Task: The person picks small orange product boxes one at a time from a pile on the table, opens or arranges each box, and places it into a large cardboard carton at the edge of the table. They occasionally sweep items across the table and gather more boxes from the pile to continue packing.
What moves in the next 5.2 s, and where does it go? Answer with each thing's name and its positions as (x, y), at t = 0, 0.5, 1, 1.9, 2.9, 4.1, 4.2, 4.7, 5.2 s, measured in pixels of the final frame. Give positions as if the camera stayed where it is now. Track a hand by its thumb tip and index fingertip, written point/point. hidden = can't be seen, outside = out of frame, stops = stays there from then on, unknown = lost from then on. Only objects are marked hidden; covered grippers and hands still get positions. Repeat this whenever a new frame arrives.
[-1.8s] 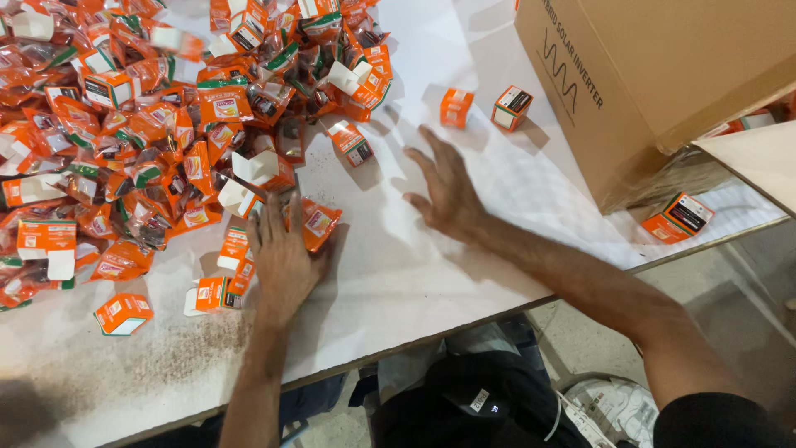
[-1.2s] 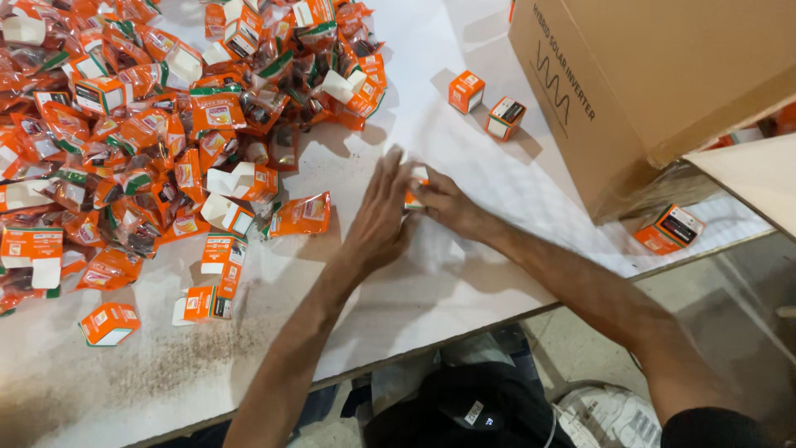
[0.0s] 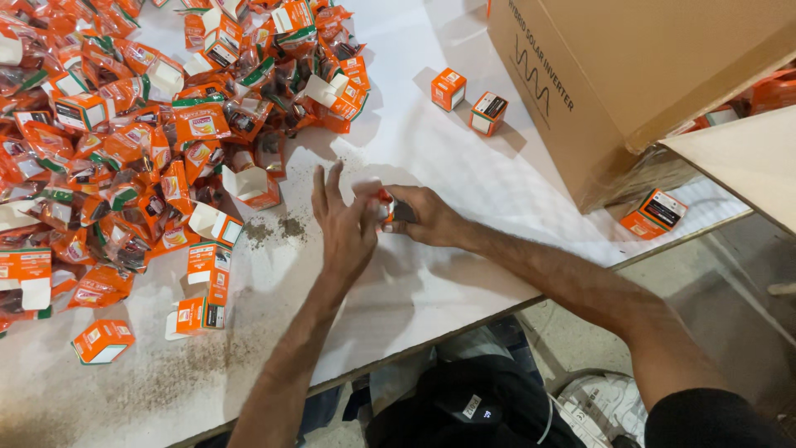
small orange product box: (396, 212) (387, 209) (378, 214) (376, 211) (475, 37) stops
small orange product box: hidden hidden (398, 158) (398, 158) (380, 183) (376, 199) (377, 201) (376, 203) (383, 200)
left hand: (373, 204)/(373, 195) (369, 192)/(367, 194) (368, 203)/(366, 203) (370, 232)/(376, 214) (305, 163)/(289, 130) (376, 190)/(364, 178) (376, 188)/(370, 185) (361, 187)/(370, 188) (383, 210)/(378, 187)
right hand: (383, 233)/(374, 195) (389, 228)/(382, 190) (390, 228)/(382, 198) (385, 226)/(384, 213) (385, 204)/(387, 161) (384, 221)/(379, 178) (387, 218)/(386, 174) (393, 214)/(374, 182) (386, 212)/(393, 188)

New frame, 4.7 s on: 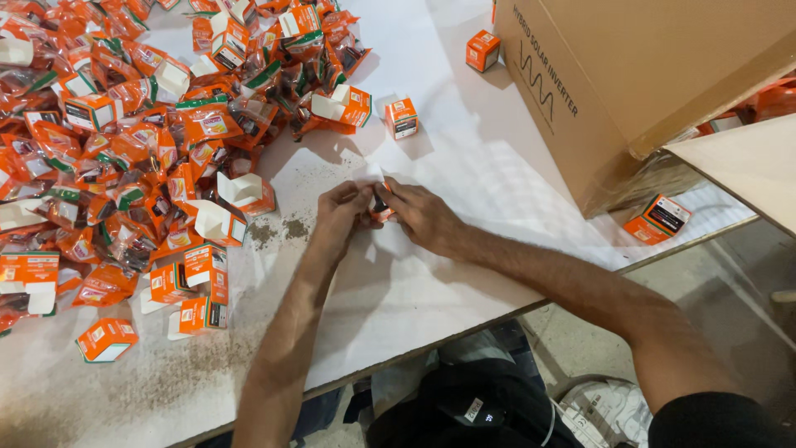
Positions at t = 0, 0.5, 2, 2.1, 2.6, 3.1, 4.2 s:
small orange product box: (379, 205) (387, 203) (487, 63) stops
small orange product box: hidden hidden (388, 173) (387, 177) (402, 196) (395, 196) (381, 203)
left hand: (365, 190)/(373, 191) (386, 213)/(382, 190) (316, 130)/(309, 89) (317, 124)/(314, 105) (371, 204)/(365, 190) (382, 196)/(379, 179) (362, 187)/(372, 189)
right hand: (396, 218)/(378, 185) (389, 215)/(396, 191) (389, 193)/(390, 156) (389, 197)/(390, 162) (387, 210)/(377, 179) (386, 221)/(378, 177) (396, 216)/(378, 188)

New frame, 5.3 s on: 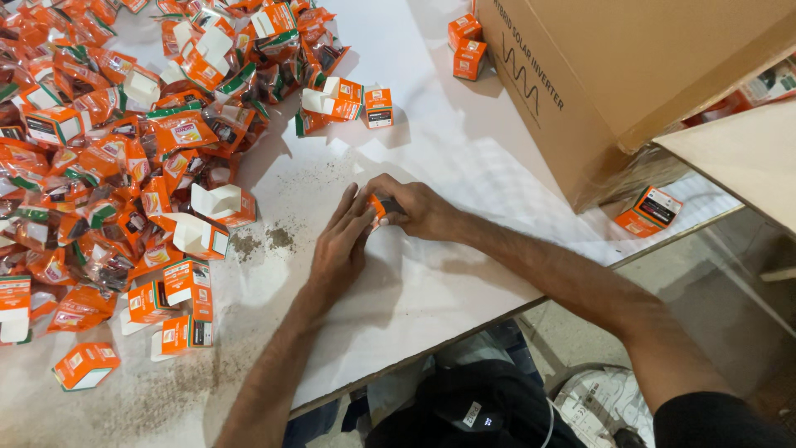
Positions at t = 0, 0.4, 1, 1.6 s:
small orange product box: (386, 208) (423, 111) (443, 64) (443, 64)
small orange product box: (378, 107) (378, 107) (407, 133) (379, 187)
orange plastic packet: (312, 122) (312, 122) (330, 105) (339, 172)
left hand: (371, 224)/(374, 211) (373, 177)/(365, 149) (321, 118)/(323, 88) (346, 187)/(339, 176)
right hand: (383, 220)/(372, 191) (419, 157)/(413, 125) (402, 156)/(410, 128) (388, 210)/(381, 184)

